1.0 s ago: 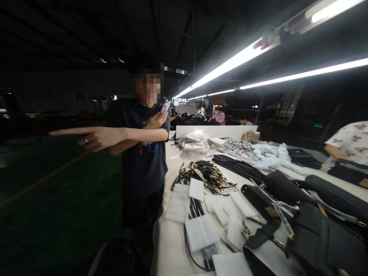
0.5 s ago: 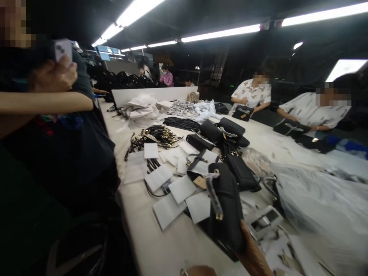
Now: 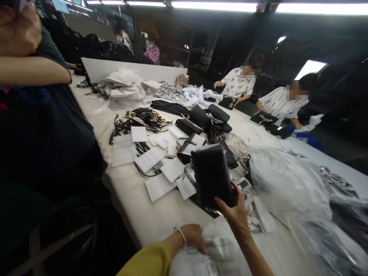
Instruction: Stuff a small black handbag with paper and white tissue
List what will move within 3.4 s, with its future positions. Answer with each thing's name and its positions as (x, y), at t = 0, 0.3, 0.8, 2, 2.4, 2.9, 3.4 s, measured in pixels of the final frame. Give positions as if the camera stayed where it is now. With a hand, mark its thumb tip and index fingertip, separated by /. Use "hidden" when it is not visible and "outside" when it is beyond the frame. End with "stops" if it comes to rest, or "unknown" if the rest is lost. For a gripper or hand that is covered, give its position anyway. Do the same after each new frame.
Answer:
small black handbag: (213, 178) (189, 189) (185, 186) (182, 188) (183, 188) (187, 186) (189, 190)
left hand: (209, 259)/(202, 246) (210, 245)/(206, 229) (183, 205)/(187, 197) (173, 201)/(181, 193) (174, 200)/(181, 193) (177, 200)/(181, 194) (168, 181)/(170, 174)
right hand: (218, 196)/(232, 183) (208, 226)/(207, 212) (202, 236)/(203, 221) (187, 185)/(185, 188) (184, 184)/(180, 181) (195, 174)/(195, 170) (194, 210)/(190, 213)

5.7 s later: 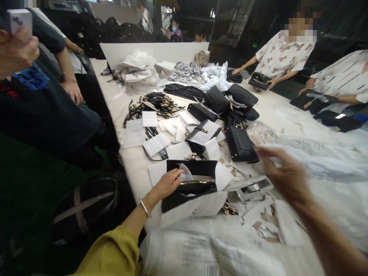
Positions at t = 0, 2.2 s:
small black handbag: (193, 190) (183, 195)
crumpled white tissue wad: (296, 159) (284, 176)
left hand: (180, 181)/(186, 173) (169, 202)/(170, 179)
right hand: (238, 166)/(230, 162) (190, 193)/(185, 188)

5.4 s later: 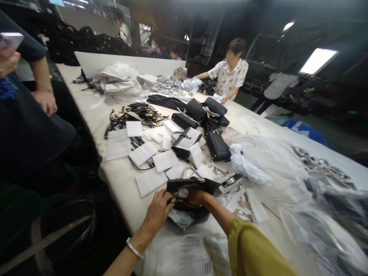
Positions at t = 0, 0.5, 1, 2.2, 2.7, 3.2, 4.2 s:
small black handbag: (190, 201) (201, 206) (197, 196) (210, 192) (207, 195) (204, 191) (207, 192)
crumpled white tissue wad: hidden (202, 223) hidden (281, 140) stops
left hand: (170, 202)/(173, 198) (174, 205)/(176, 192) (175, 194)/(180, 187) (190, 192)/(193, 182) (188, 186)/(189, 184) (192, 183)/(192, 182) (198, 182)/(199, 184)

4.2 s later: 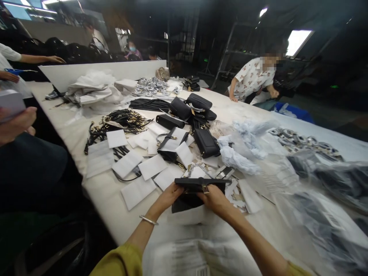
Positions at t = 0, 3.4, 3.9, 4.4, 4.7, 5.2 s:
small black handbag: (195, 195) hidden hidden (218, 108) (214, 112) (214, 112)
right hand: (199, 194)/(195, 191) (281, 113)/(280, 111) unknown

